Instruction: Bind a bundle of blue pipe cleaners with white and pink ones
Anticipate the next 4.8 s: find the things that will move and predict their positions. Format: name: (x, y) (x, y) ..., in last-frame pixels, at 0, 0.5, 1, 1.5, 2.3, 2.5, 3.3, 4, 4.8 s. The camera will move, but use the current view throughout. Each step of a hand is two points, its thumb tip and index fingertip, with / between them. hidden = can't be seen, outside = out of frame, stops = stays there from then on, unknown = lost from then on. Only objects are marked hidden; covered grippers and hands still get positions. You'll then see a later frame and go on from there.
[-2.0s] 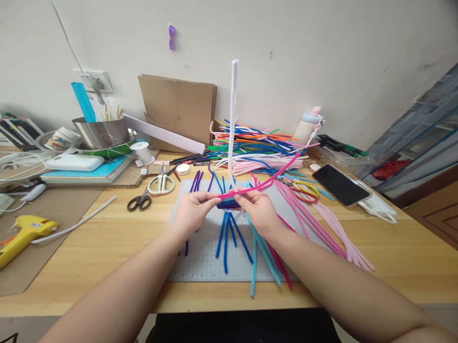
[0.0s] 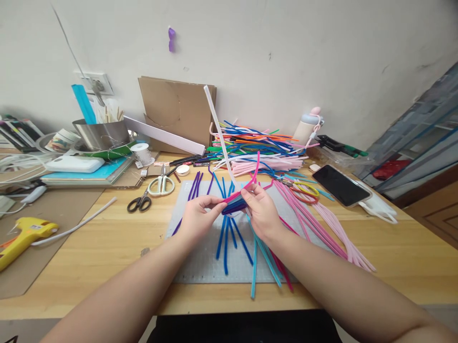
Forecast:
bundle of blue pipe cleaners: (235, 205) (232, 202) (237, 205) (235, 211) (254, 257) (252, 258) (217, 214) (218, 219) (213, 214)
long white pipe cleaner: (221, 139) (241, 133) (313, 176) (288, 159) (300, 258) (294, 274) (241, 193) (245, 196) (229, 186)
hot pink pipe cleaner: (250, 184) (250, 184) (260, 204) (249, 211) (249, 200) (278, 215) (223, 202) (217, 180) (202, 173)
left hand: (227, 204)/(226, 204) (223, 204)/(225, 204) (240, 227)/(240, 212) (235, 216)/(235, 216) (255, 255)/(254, 245) (258, 254)/(261, 247) (220, 198)/(220, 198) (224, 204)/(222, 199) (217, 197)/(215, 196)
right hand: (243, 190)/(245, 190) (241, 193)/(243, 188) (237, 198)/(233, 195) (233, 216)/(221, 198) (226, 210)/(212, 208) (224, 211)/(206, 221) (226, 207)/(225, 204) (225, 210)/(218, 212) (221, 215)/(222, 220)

